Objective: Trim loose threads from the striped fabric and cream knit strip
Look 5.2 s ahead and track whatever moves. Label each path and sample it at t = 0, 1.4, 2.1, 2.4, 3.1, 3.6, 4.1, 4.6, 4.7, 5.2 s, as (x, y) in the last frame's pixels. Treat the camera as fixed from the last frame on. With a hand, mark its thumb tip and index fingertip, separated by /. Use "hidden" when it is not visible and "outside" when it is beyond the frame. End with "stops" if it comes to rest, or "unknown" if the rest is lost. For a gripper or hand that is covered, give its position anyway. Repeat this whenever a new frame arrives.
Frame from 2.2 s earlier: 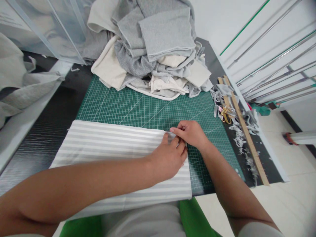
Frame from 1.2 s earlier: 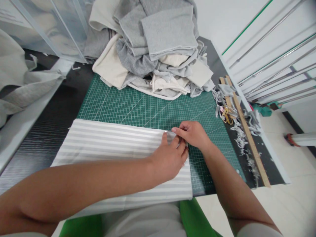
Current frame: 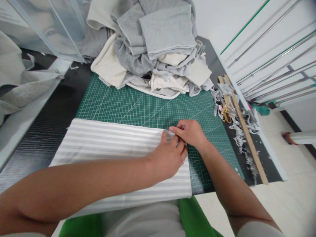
small thread snips: (168, 130) (167, 130) (168, 129) (166, 130) (164, 122) (169, 129) (167, 129) stops
left hand: (183, 160)/(187, 146) (184, 161)/(187, 147) (175, 164)/(180, 149) stops
right hand: (170, 127)/(178, 132) (168, 127)/(177, 132) (169, 127)/(176, 133) (167, 128)/(175, 133) (166, 119)/(176, 127) (170, 125)/(180, 133) stops

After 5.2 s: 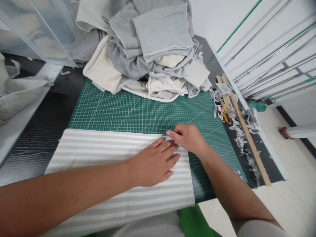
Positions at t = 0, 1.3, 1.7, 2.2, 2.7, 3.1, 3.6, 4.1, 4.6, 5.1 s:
small thread snips: (165, 135) (163, 135) (162, 135) (161, 135) (161, 135) (161, 135) (160, 134) stops
right hand: (167, 131)/(177, 139) (165, 132)/(173, 137) (164, 132)/(173, 138) (163, 132)/(172, 137) (163, 132)/(172, 138) (163, 132)/(172, 138) (162, 131)/(171, 137) (161, 131)/(170, 137) stops

